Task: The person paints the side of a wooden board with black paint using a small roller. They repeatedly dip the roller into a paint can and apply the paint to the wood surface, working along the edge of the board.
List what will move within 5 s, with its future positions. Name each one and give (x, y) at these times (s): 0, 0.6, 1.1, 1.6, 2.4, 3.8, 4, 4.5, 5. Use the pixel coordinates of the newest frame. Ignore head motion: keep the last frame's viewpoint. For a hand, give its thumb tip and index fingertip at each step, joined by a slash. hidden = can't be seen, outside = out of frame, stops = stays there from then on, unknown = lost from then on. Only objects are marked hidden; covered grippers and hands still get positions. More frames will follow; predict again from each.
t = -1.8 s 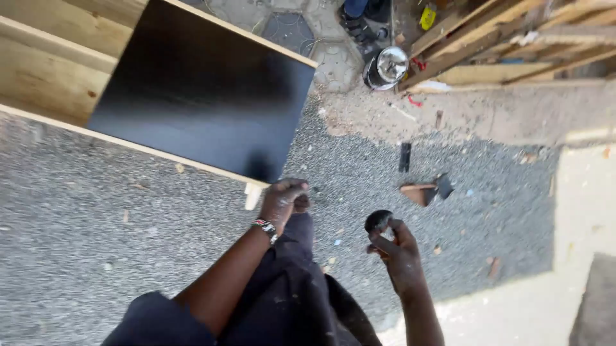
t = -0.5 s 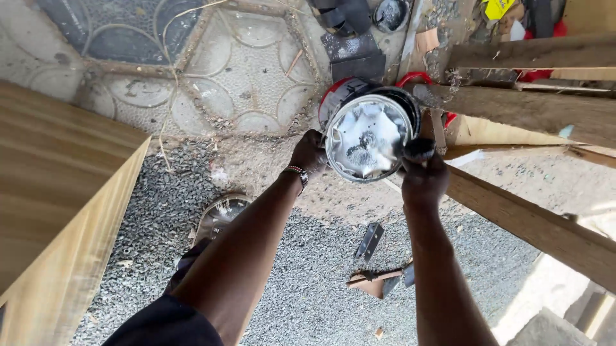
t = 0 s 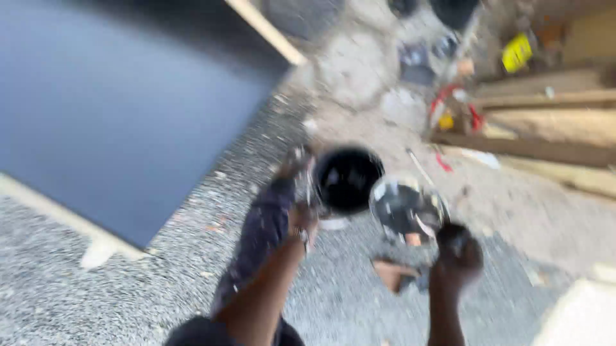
black paint can with red and blue label: (346, 180) (111, 305) (36, 268) (80, 234) stops
round metal paint can lid: (408, 210) (210, 268) (78, 170) stops
small black and orange paint sponge: (452, 236) (200, 282) (43, 282) (65, 243) (91, 232) (84, 239) (72, 246) (61, 245) (60, 250)
left hand: (316, 204)/(320, 196) (128, 332)/(122, 325) (44, 311)/(42, 298) (59, 292)/(81, 281) (36, 293)/(52, 283) (37, 288)/(48, 279) stops
right hand: (444, 238)/(445, 238) (204, 287)/(207, 280) (31, 292)/(54, 270) (60, 250)/(69, 242) (91, 223)/(89, 227) (90, 232)/(84, 233) (75, 241)/(75, 240) (60, 242)/(63, 245) (63, 249)/(63, 244)

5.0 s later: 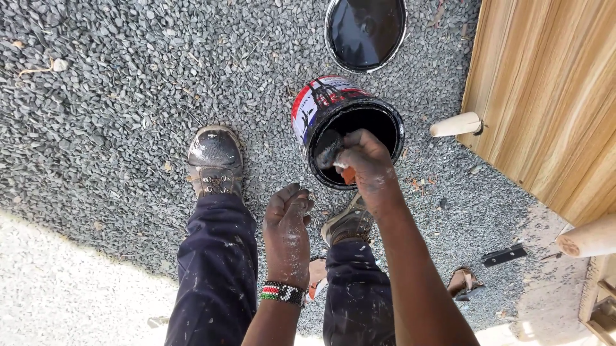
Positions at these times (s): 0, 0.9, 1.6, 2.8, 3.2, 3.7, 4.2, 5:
small black and orange paint sponge: (332, 152) (338, 150) (373, 245) (564, 237) (579, 270) outside (594, 253) outside
left hand: (301, 200)/(300, 187) (285, 197)/(284, 185) (319, 177)/(323, 168) outside (608, 229)/(590, 226) (458, 246)/(438, 242) (463, 250)/(446, 244) (456, 241)/(447, 243)
right hand: (340, 155)/(344, 148) (344, 140)/(350, 145) (392, 246)/(382, 225) (562, 245)/(562, 236) (582, 260)/(586, 264) outside (589, 278)/(607, 253) (595, 234)/(598, 227)

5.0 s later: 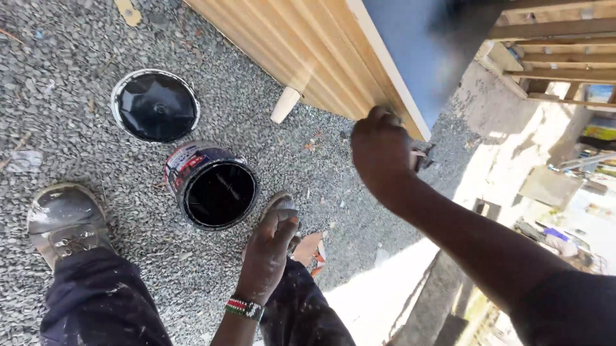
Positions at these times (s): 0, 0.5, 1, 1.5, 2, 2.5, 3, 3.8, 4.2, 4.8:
small black and orange paint sponge: (382, 115) (390, 112) (396, 145) (358, 159) (382, 166) (375, 184) (367, 154) (380, 163) (393, 148) (390, 123)
left hand: (294, 223)/(299, 221) (283, 216)/(290, 208) (306, 214)/(310, 212) (303, 210)/(306, 210) (302, 202)/(303, 203) (290, 180)/(292, 177) (290, 175)/(282, 172) (283, 184)/(280, 183) (288, 213)/(291, 214) (275, 224)/(283, 223)
right hand: (375, 140)/(374, 135) (381, 139)/(381, 130) (392, 149)/(399, 137) (359, 153)/(359, 155) (389, 173)/(381, 173) (377, 189)/(373, 185) (367, 159)/(367, 152) (379, 167)/(384, 160) (399, 154)/(392, 159) (379, 143)/(381, 125)

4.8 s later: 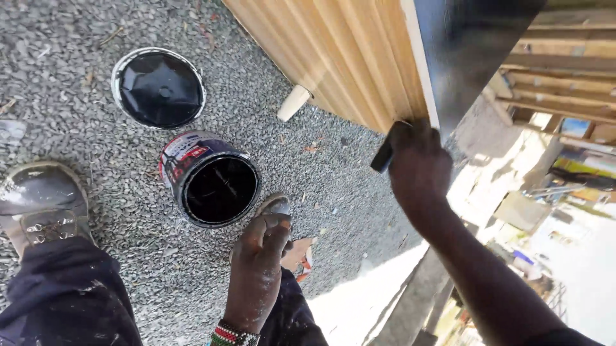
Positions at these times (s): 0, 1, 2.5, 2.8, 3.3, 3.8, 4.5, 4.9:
small black and orange paint sponge: (411, 128) (406, 108) (325, 207) (345, 207) (348, 155) (351, 174) (356, 154) (357, 173)
left hand: (284, 224)/(291, 223) (286, 224)/(288, 220) (279, 206)/(287, 203) (266, 202)/(274, 201) (278, 202)/(281, 203) (293, 195)/(292, 204) (274, 176)/(272, 176) (279, 167)/(275, 165)
right hand: (396, 147)/(401, 129) (398, 137)/(401, 131) (333, 206)/(339, 209) (353, 211)/(349, 214) (345, 164)/(350, 164) (353, 186)/(349, 176) (360, 162)/(358, 149) (361, 174)/(356, 165)

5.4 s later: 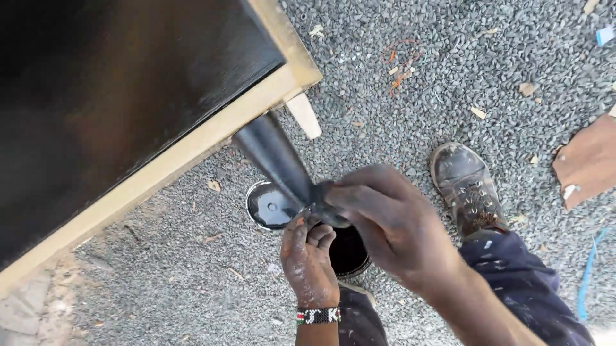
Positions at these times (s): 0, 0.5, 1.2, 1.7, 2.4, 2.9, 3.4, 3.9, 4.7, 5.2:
small black and orange paint sponge: (327, 203) (298, 231) (307, 212) (300, 247) (292, 161) (287, 104) (311, 154) (316, 230) (349, 188) (331, 238)
left hand: (301, 227)/(304, 217) (298, 242)/(303, 233) (296, 265)/(306, 252) (308, 282)/(322, 273) (312, 294)/(323, 283) (339, 270)/(341, 266) (338, 263)/(359, 250) (330, 266)/(339, 257) (299, 299)/(300, 291) (300, 302)/(296, 295)
right hand: (348, 198)/(330, 192) (305, 231)/(295, 224) (297, 209)/(306, 216) (291, 237)/(319, 251) (329, 210)/(357, 213) (302, 116)/(302, 112) (315, 162)/(317, 157) (310, 217)/(305, 225) (355, 194)/(359, 199) (331, 230)/(331, 231)

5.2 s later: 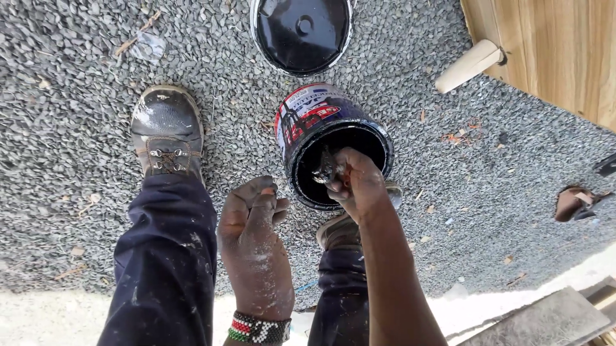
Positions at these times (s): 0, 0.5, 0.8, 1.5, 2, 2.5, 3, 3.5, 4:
small black and orange paint sponge: (328, 168) (317, 183) (325, 172) (313, 164) (303, 187) outside (615, 174) outside outside
left hand: (268, 199)/(269, 185) (261, 197)/(263, 185) (265, 195)/(269, 181) (258, 185)/(259, 175) (270, 188)/(271, 176) (483, 246)/(473, 225) (438, 264)/(426, 247) (585, 230)/(576, 201) outside
right hand: (338, 165)/(344, 167) (331, 174)/(329, 185) (337, 172)/(325, 171) (320, 169)/(322, 162) (320, 186)/(309, 178) outside/(611, 180) (613, 182)/(613, 163) outside outside

